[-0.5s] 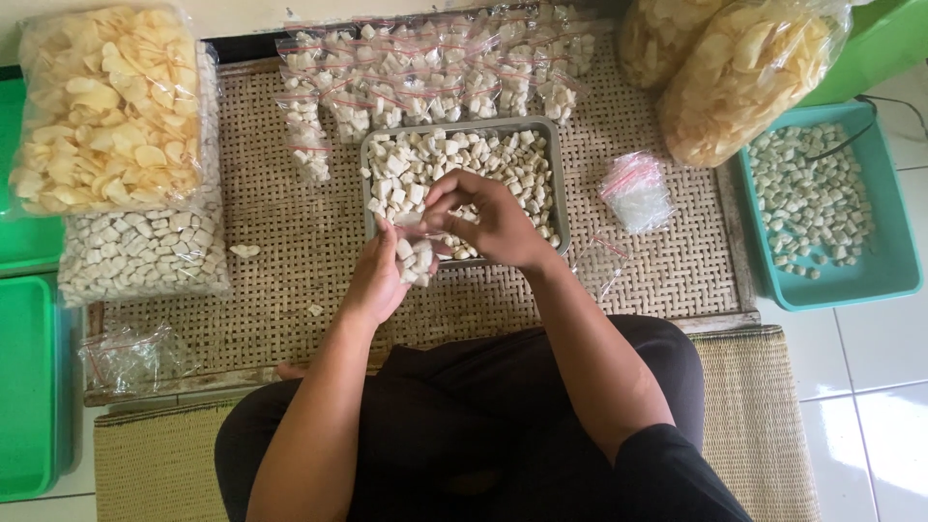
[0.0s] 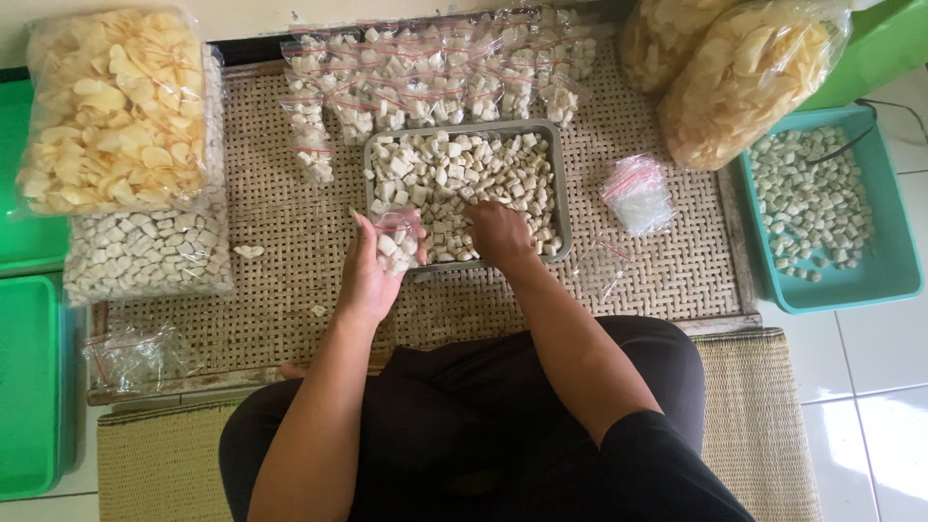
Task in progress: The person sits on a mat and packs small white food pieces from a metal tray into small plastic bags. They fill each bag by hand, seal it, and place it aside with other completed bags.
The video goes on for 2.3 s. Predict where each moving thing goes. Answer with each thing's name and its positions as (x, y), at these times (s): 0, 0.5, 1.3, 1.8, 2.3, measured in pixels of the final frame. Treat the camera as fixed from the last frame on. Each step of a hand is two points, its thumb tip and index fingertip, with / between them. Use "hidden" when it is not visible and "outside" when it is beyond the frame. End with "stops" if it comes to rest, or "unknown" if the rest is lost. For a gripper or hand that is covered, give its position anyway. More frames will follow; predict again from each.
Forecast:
left hand: (353, 214)/(415, 213) (371, 215)/(425, 225) (376, 219)/(424, 235) (413, 226)/(431, 232) (374, 214)/(423, 223)
right hand: (474, 234)/(466, 223) (438, 196)/(440, 183) (413, 241)/(417, 232) (484, 178)/(480, 175) (487, 226)/(484, 216)

